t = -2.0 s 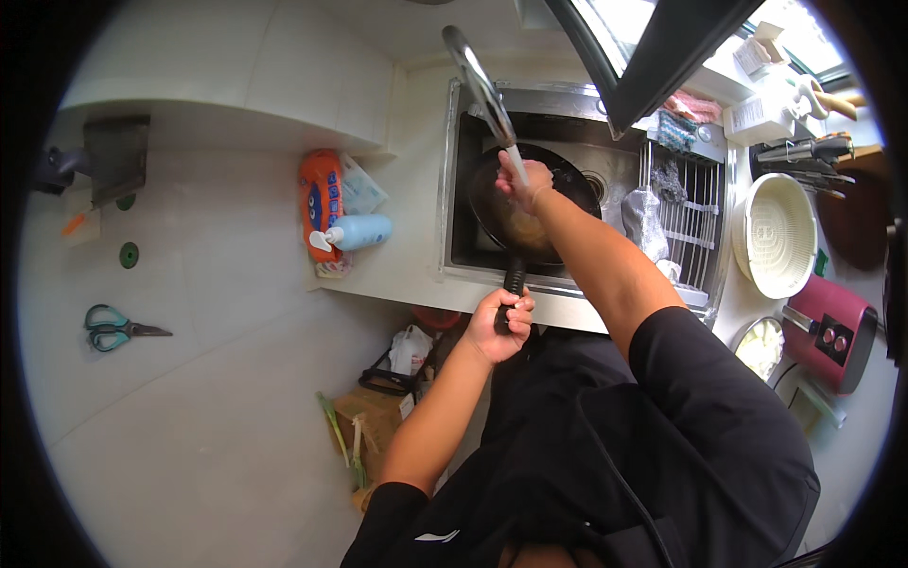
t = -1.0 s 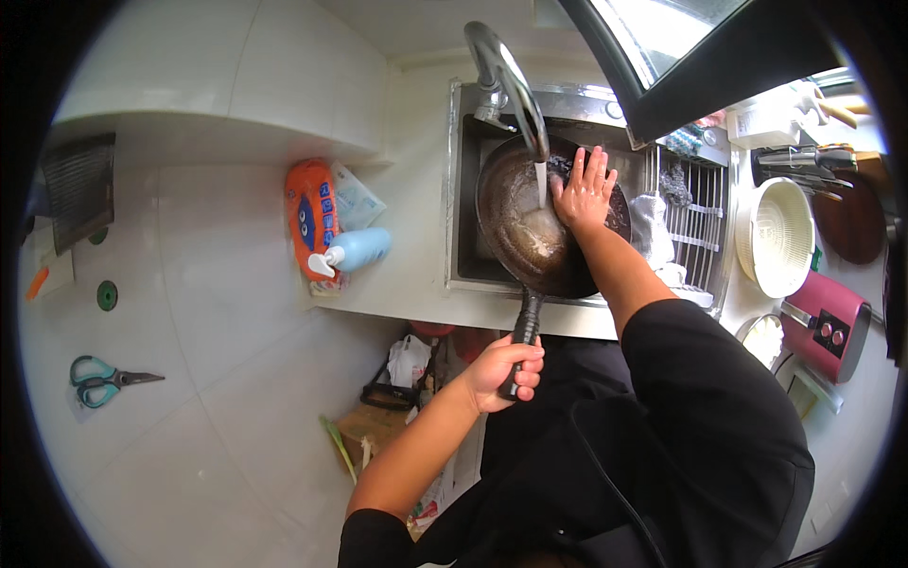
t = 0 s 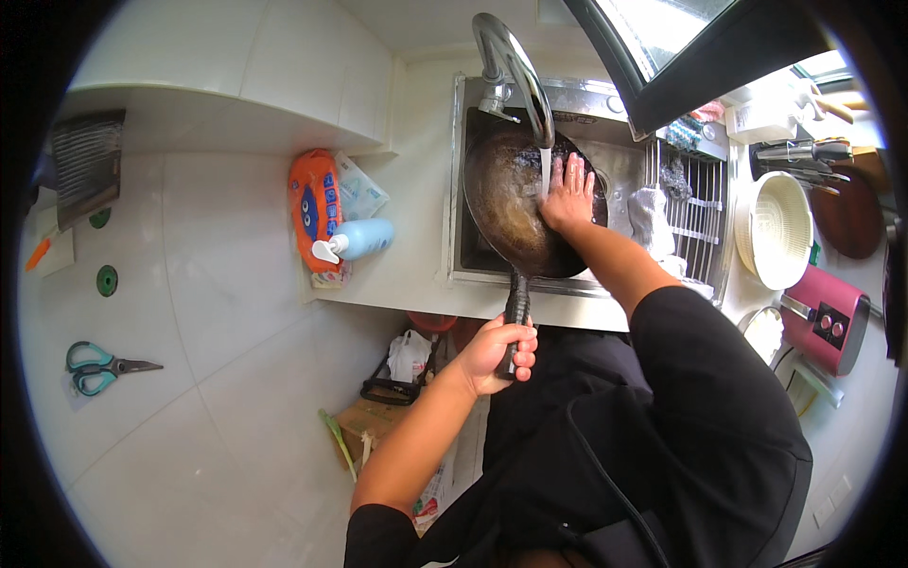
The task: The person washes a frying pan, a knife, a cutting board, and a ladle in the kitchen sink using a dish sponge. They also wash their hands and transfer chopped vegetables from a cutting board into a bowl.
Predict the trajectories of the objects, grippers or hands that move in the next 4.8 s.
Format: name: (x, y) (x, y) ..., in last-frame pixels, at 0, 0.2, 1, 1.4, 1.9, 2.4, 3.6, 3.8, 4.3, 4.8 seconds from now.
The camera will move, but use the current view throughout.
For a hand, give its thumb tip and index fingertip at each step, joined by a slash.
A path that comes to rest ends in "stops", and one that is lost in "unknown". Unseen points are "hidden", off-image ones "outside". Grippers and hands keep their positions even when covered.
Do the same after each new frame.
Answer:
black frying pan: (533, 203) (551, 206) (556, 211) (568, 213) (533, 215) (543, 244) (539, 220) (547, 216) (546, 219) (533, 219)
left hand: (533, 334)/(529, 327) (541, 339)/(538, 331) (544, 346)/(545, 336) (558, 339)/(557, 332) (533, 328)/(529, 335) (604, 323)/(602, 334) (502, 352)/(514, 343) (495, 362)/(512, 346) (488, 355)/(514, 342) (494, 366)/(511, 346)
right hand: (542, 190)/(564, 160) (519, 180)/(548, 160) (561, 182)/(596, 160) (505, 165)/(527, 150) (571, 245)/(573, 219) (559, 207)/(559, 214) (572, 170)/(576, 175) (612, 177)/(607, 183) (632, 151)/(627, 158) (594, 137)/(598, 140)

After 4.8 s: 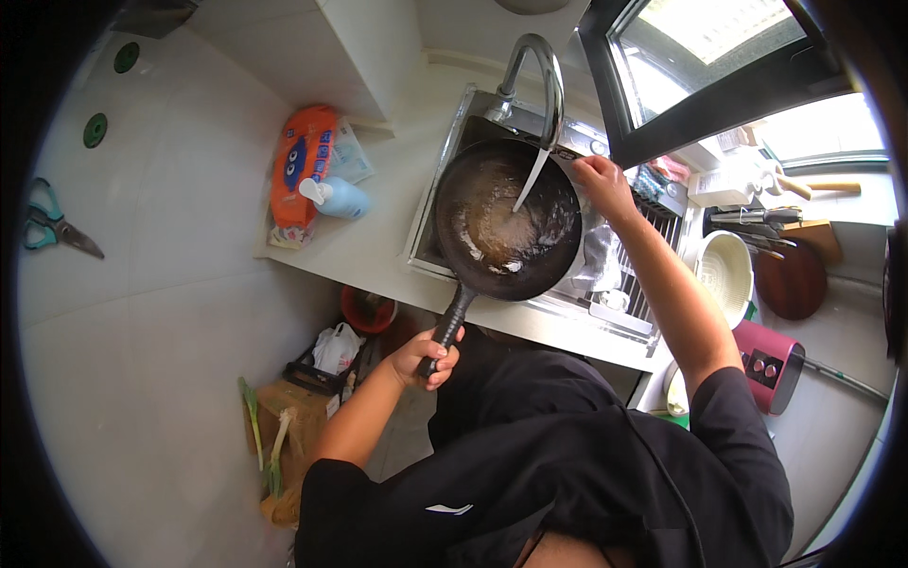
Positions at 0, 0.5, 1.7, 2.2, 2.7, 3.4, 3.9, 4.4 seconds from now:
black frying pan: (508, 219) (524, 225) (564, 209) (559, 273) (565, 403) outside outside outside
left hand: (443, 351)/(461, 337) (460, 343)/(483, 335) (582, 297)/(576, 300) (553, 317)/(546, 316) (524, 306)/(526, 302) outside outside outside
right hand: (577, 163)/(578, 169) (520, 128)/(529, 122) (552, 223)/(553, 219) (575, 299)/(565, 292) (486, 496)/(482, 497) (473, 539)/(468, 534) (435, 542)/(431, 538) (415, 541)/(412, 541)

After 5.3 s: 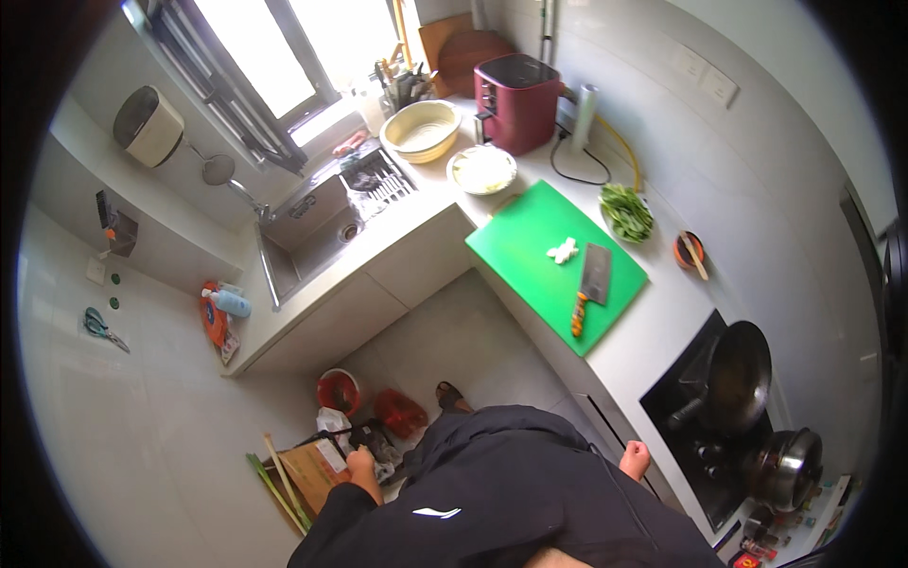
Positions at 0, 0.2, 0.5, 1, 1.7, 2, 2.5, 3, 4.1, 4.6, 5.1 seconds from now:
left hand: (366, 441)/(367, 448) (358, 413)/(358, 421) (335, 338)/(339, 349) (268, 241)/(267, 251) (317, 252)/(310, 261) (324, 234)/(316, 243) (325, 238)/(318, 248) (321, 230)/(314, 239) (308, 224)/(312, 228) (299, 241)/(309, 240) (320, 228)/(326, 237)
right hand: (633, 438)/(632, 442) (581, 392)/(579, 399) (501, 276)/(498, 282) (317, 191)/(322, 201) (573, 69)/(576, 71) (572, 87)/(573, 88) (589, 104)/(594, 108) (608, 107)/(614, 111) (309, 224)/(307, 233) (295, 248)/(301, 253) (309, 245)/(312, 253)

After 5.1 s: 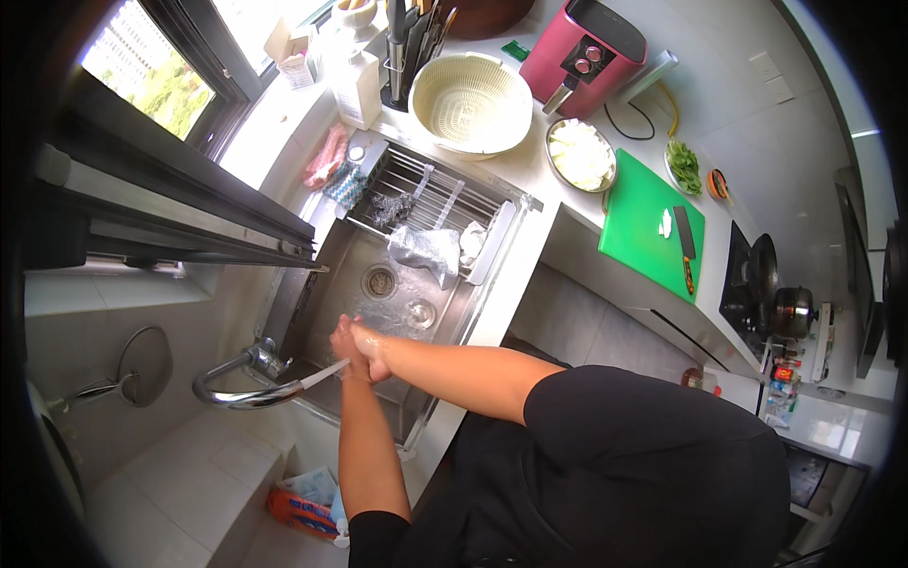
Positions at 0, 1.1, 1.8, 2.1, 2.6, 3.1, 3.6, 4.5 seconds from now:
left hand: (346, 316)/(363, 322) (311, 344)/(311, 340) (344, 352)/(357, 354) (322, 417)/(330, 402) (360, 398)/(349, 377) (376, 379)/(351, 370) (367, 351)/(347, 341) (625, 240)/(610, 232)
right hand: (339, 345)/(343, 349) (365, 340)/(382, 330) (353, 381)/(356, 376) (324, 422)/(295, 417) (376, 359)/(362, 332) (381, 356)/(388, 308) (640, 227)/(643, 218) (651, 224)/(654, 221)

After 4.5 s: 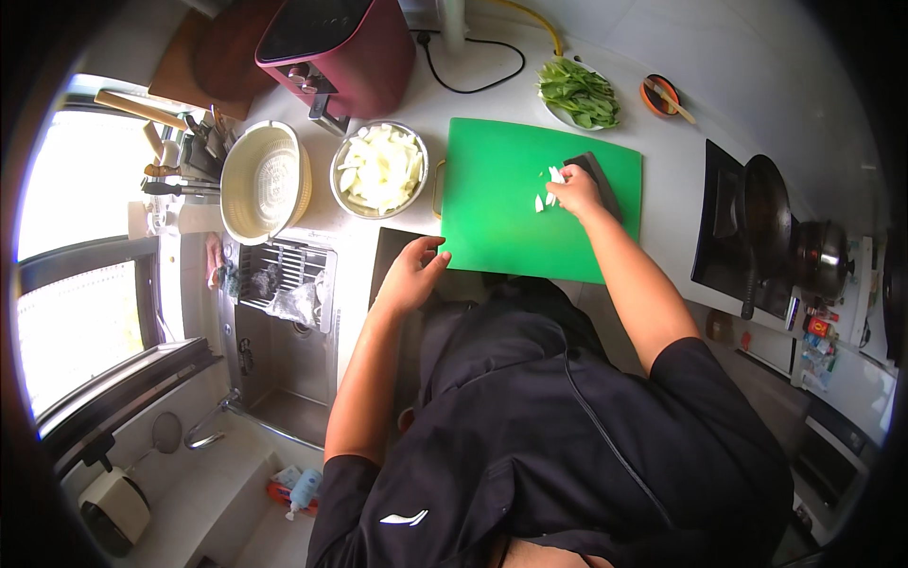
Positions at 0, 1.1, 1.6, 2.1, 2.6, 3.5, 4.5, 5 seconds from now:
cleaver with orange handle: (596, 182) (596, 182) (596, 182) (596, 182) (596, 182) (596, 182) (596, 182) (594, 202)
handful of white vegetable pieces: (550, 189) (537, 194) (542, 196) (409, 147) (391, 146) hidden hidden hidden
left hand: (446, 256)/(440, 243) (420, 275)/(413, 263) (408, 289)/(403, 280) (398, 298)/(394, 288) (393, 316)/(390, 307) (297, 321)/(298, 318) (331, 355)/(334, 348) (303, 372)/(307, 367)
right hand: (549, 187)/(559, 178) (533, 202)/(540, 186) (537, 196)/(540, 194) (410, 151)/(417, 147) (395, 145)/(403, 142) (562, 193)/(567, 191) (415, 152)/(419, 151) (596, 245)/(612, 235)

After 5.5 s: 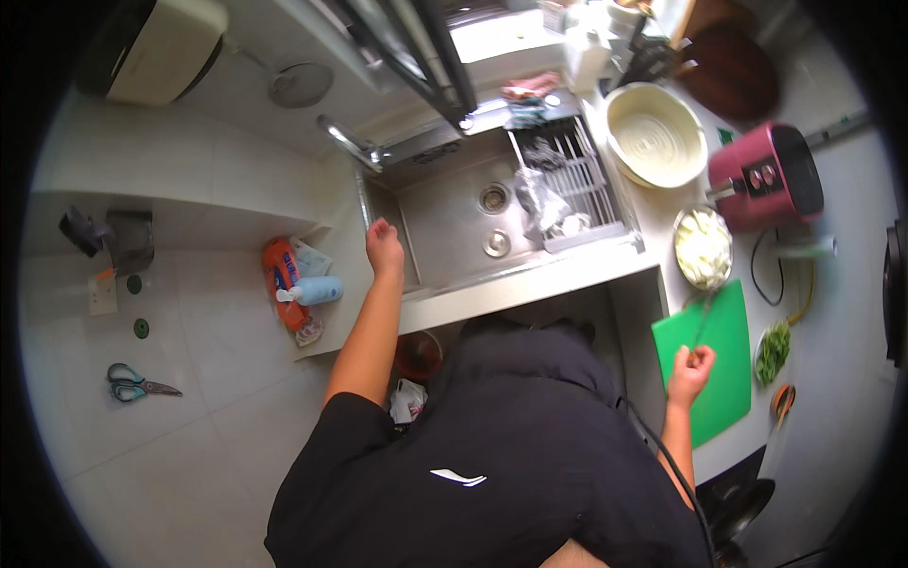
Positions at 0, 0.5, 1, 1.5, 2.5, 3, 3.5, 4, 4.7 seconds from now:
cleaver with orange handle: (701, 329) (417, 205) (400, 220) (403, 219) (424, 221) (383, 229) (389, 228) (401, 194) (385, 209)
left hand: (391, 227)/(383, 220) (412, 186)/(396, 167) (471, 187)/(448, 191) (485, 197)/(462, 195) (458, 204)/(476, 209) (431, 224)/(451, 234) (435, 227)/(454, 235) (449, 198)/(474, 211) (471, 191)/(469, 198)
right hand: (684, 349)/(694, 351) (472, 213)/(468, 224) (465, 220)/(460, 234) (467, 209)/(464, 223) (470, 212)/(477, 224) (436, 191)/(453, 194) (440, 193)/(454, 199) (458, 204)/(454, 225) (461, 211)/(456, 220)

